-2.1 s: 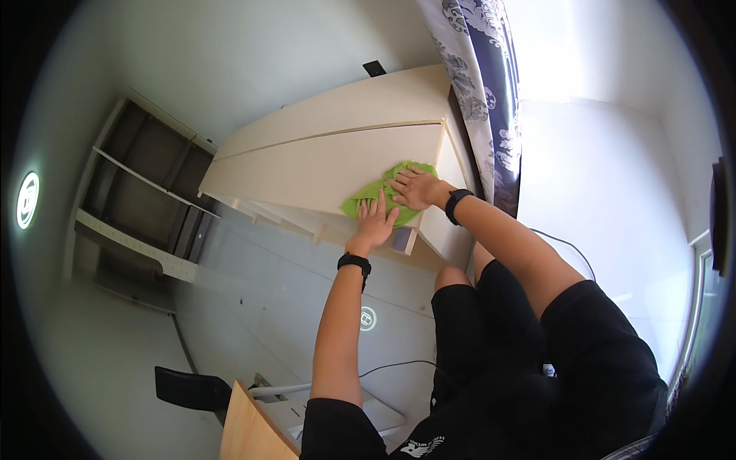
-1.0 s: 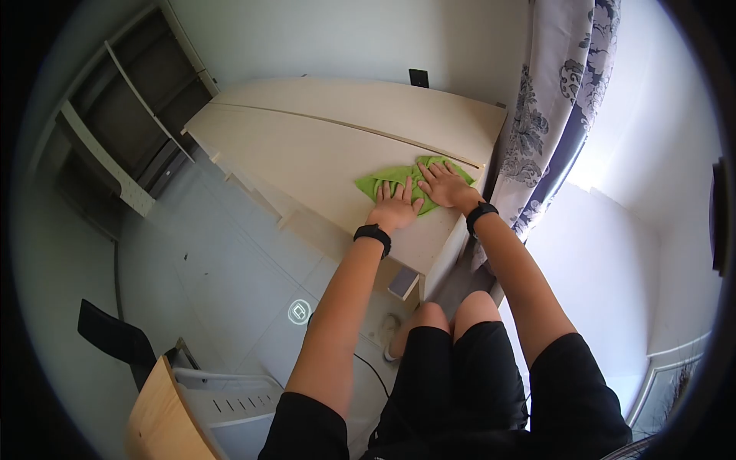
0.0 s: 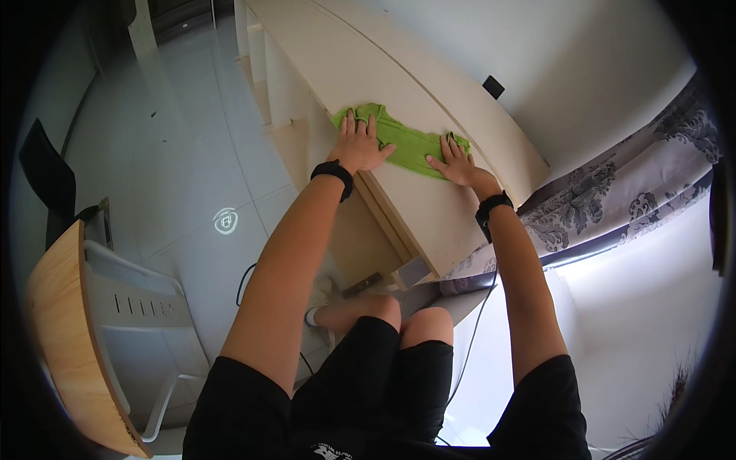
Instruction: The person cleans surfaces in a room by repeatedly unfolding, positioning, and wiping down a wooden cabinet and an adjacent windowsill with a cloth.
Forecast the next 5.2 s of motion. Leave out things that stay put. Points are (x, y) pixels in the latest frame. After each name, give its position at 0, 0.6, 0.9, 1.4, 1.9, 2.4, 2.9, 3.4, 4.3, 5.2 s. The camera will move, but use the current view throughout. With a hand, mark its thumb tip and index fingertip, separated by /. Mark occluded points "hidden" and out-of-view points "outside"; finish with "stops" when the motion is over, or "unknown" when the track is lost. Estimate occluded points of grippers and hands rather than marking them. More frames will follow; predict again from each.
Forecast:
green cleaning cloth: (405, 143) (393, 115) (399, 132) (417, 194) (453, 239) (443, 217) (435, 200) (435, 185) (447, 220) (446, 213)
left hand: (391, 147)/(369, 118) (383, 117)/(362, 94) (385, 137)/(365, 111) (416, 217)/(399, 180) (432, 237)/(436, 217) (408, 180)/(398, 155) (405, 161)/(389, 144) (405, 149)/(392, 134) (438, 224)/(435, 197) (435, 192)/(427, 163)

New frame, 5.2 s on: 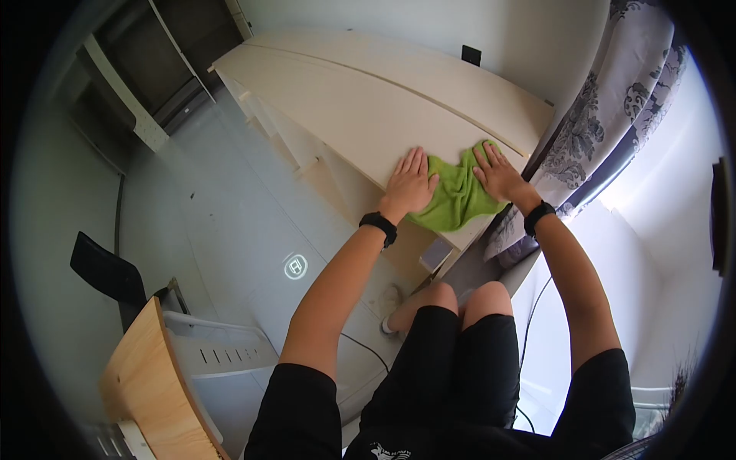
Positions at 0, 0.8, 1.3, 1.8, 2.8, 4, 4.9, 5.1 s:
green cleaning cloth: (455, 191) (388, 135) (351, 114) (347, 128) (471, 225) (452, 207) hidden hidden
left hand: (435, 177)/(420, 154) (356, 129)/(340, 116) (324, 108)/(310, 101) (333, 119)/(325, 110) (611, 277)/(618, 245) unknown
right hand: (475, 170)/(478, 150) (421, 118)/(425, 105) (365, 97)/(371, 87) (345, 122)/(344, 110) (472, 202)/(478, 178) (472, 197)/(478, 174) unknown

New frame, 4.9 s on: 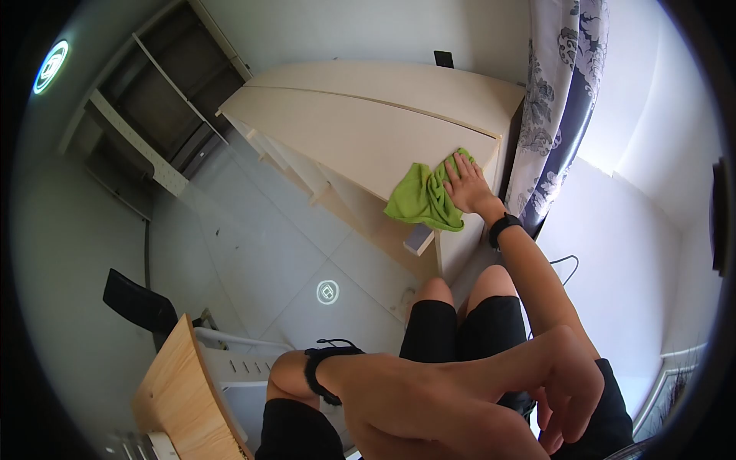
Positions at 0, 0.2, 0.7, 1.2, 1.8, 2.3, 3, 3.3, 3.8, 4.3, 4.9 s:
green cleaning cloth: hidden hidden hidden (441, 191) (454, 151) (451, 147) (427, 210) (413, 196) (391, 182) (372, 170) (389, 184)
left hand: outside outside (500, 453)/outside (427, 200)/(423, 178) (447, 158)/(437, 142) (444, 152)/(435, 130) (412, 210)/(414, 186) (396, 192)/(386, 172) (378, 173)/(368, 158) (358, 165)/(352, 152) (376, 188)/(371, 169)

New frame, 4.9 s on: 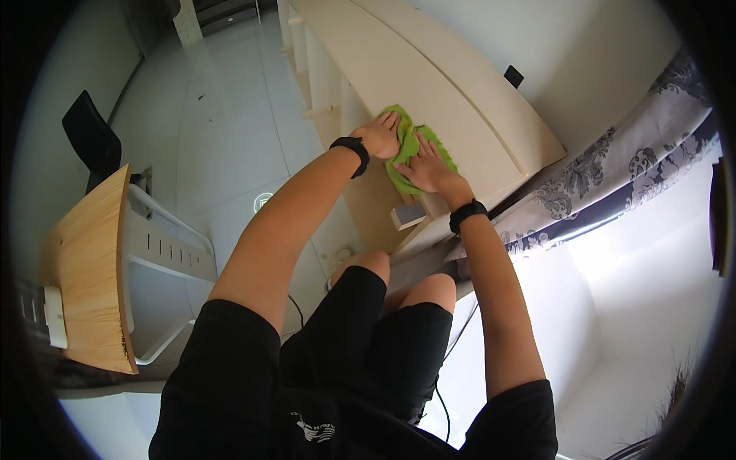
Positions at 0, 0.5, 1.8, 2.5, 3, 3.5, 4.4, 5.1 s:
green cleaning cloth: (407, 146) (463, 184) (496, 191) (490, 204) (467, 207) (446, 162) (441, 132) (431, 165)
left hand: (391, 142)/(396, 122) (443, 203)/(451, 181) (475, 209)/(480, 189) (470, 209)/(496, 170) (452, 207)/(459, 175) (431, 152)/(420, 125) (415, 126)/(417, 108) (407, 157)/(397, 134)
right hand: (394, 167)/(411, 161) (467, 199)/(465, 175) (499, 185)/(513, 173) (474, 226)/(473, 229) (466, 226)/(471, 216) (462, 171)/(473, 168) (452, 158)/(452, 145) (447, 198)/(458, 182)

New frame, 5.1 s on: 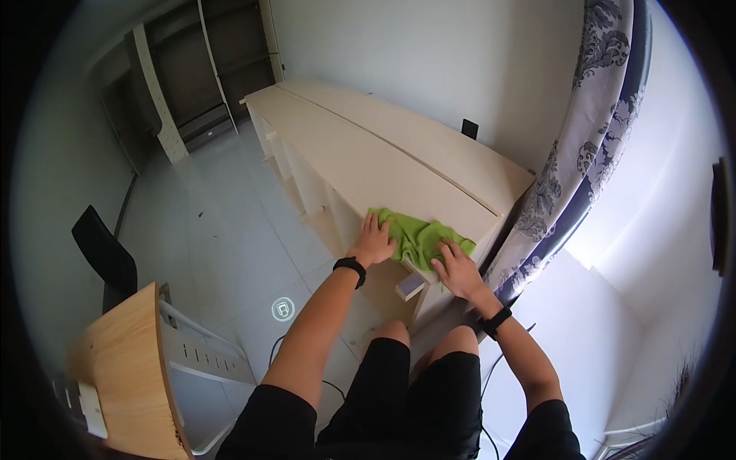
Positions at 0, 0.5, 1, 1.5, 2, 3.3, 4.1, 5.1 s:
green cleaning cloth: (416, 239) (426, 231) (418, 217) (401, 194) (373, 172) (424, 239) (506, 343) (547, 385)
left hand: (396, 239)/(384, 222) (403, 225)/(386, 208) (394, 208)/(383, 194) (376, 186)/(366, 175) (350, 165)/(340, 157) (412, 244)/(411, 230) (467, 335)/(479, 325) (513, 345)/(518, 342)
right hand: (435, 262)/(440, 246) (444, 235)/(451, 220) (435, 220)/(439, 202) (418, 195)/(424, 181) (388, 171)/(394, 160) (441, 251)/(428, 228) (536, 351)/(547, 344) (564, 427)/(571, 424)

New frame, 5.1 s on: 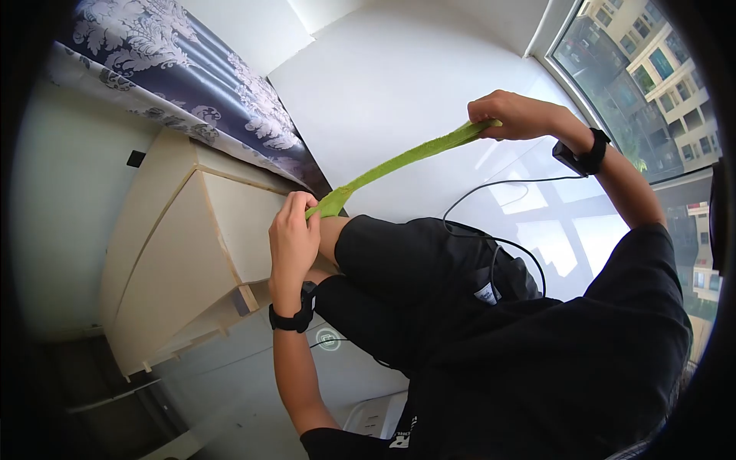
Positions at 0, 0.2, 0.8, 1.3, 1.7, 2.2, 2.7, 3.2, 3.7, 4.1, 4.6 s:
green cleaning cloth: (397, 163) (400, 185) (375, 149) (367, 144) (351, 123) (327, 94) (320, 89) (333, 117) (353, 177) (324, 232) (312, 318)
left hand: (317, 210)/(313, 204) (322, 208)/(322, 201) (327, 169)/(326, 161) (354, 177)/(346, 153) (346, 149)/(334, 131) (324, 114)/(314, 102) (318, 106)/(306, 98) (344, 144)/(328, 133) (324, 191)/(324, 192) (298, 264)/(286, 253) (300, 361)/(288, 359)
right hand: (483, 138)/(485, 127) (487, 154)/(482, 147) (406, 138)/(394, 127) (398, 154)/(381, 147) (372, 124)/(358, 119) (340, 96)/(329, 90) (332, 90)/(322, 83) (342, 128)/(328, 115) (366, 163)/(352, 153) (348, 212)/(336, 212) (344, 260)/(330, 257)

